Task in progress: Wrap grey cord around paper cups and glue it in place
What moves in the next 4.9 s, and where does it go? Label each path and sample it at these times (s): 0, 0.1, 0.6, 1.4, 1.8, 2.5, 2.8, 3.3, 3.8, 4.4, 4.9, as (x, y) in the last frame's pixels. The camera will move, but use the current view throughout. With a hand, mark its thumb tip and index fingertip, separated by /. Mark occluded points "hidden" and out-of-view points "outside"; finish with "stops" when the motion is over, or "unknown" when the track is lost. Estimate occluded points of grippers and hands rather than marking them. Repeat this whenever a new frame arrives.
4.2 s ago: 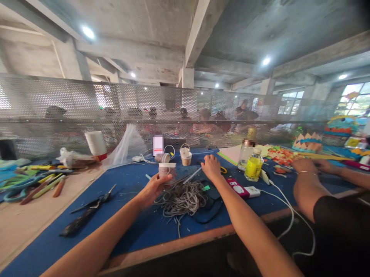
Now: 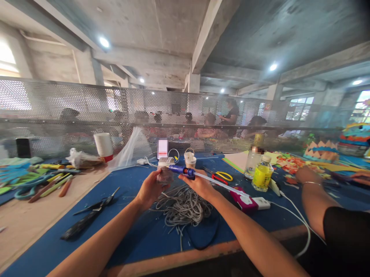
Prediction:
blue hot glue gun: (183, 171) (183, 171) (183, 171) (184, 171) (184, 171) (185, 170) (184, 170) (185, 170) (196, 164) (206, 158) (214, 168)
left hand: (161, 172)/(168, 171) (162, 172)/(169, 171) (161, 171)/(169, 171) (162, 171)/(168, 170) (160, 171)/(168, 170) (159, 171)/(167, 169) (159, 171)/(167, 170) (158, 170)/(167, 170) (158, 170)/(168, 170) (162, 173)/(168, 170) (167, 176)/(172, 170)

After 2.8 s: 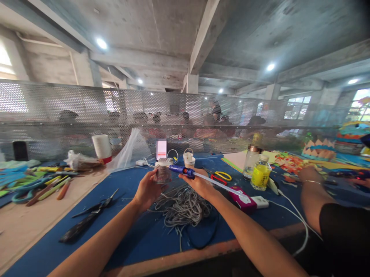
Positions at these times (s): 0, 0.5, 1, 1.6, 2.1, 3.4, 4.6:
cord-wrapped paper cup: (163, 173) (163, 173) (162, 173) (164, 174) (167, 175) (167, 176) (169, 178)
blue hot glue gun: (183, 171) (183, 171) (194, 164) (204, 158) (213, 168) (213, 171) (213, 171)
left hand: (158, 172)/(166, 170) (157, 171)/(166, 170) (157, 171)/(166, 170) (161, 173)/(166, 170) (166, 177)/(170, 170) (170, 178)/(173, 171) (172, 179)/(176, 176)

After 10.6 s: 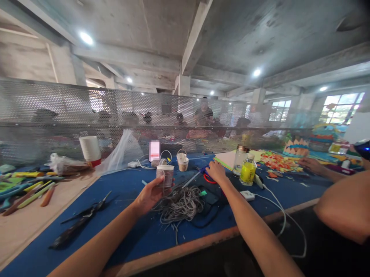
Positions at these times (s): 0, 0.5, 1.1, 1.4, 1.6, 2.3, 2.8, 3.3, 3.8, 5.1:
blue hot glue gun: (206, 168) (206, 170) (211, 152) (199, 157) (188, 167) (182, 175) stops
right hand: (208, 168)/(211, 165) (211, 173)/(210, 170) (206, 156)/(206, 156) (194, 162)/(193, 166) (185, 173)/(184, 173) (180, 181)/(183, 181) (181, 182)/(184, 181) stops

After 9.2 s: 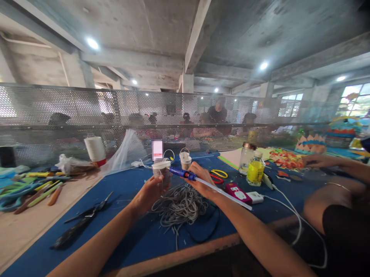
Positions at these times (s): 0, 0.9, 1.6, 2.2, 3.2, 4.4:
blue hot glue gun: (183, 174) (185, 173) (206, 158) (209, 170) stops
right hand: (185, 177)/(188, 176) (186, 177)/(189, 175) (208, 165)/(210, 159) (213, 174)/(216, 168) (164, 185)/(167, 179) (176, 170)/(176, 174)

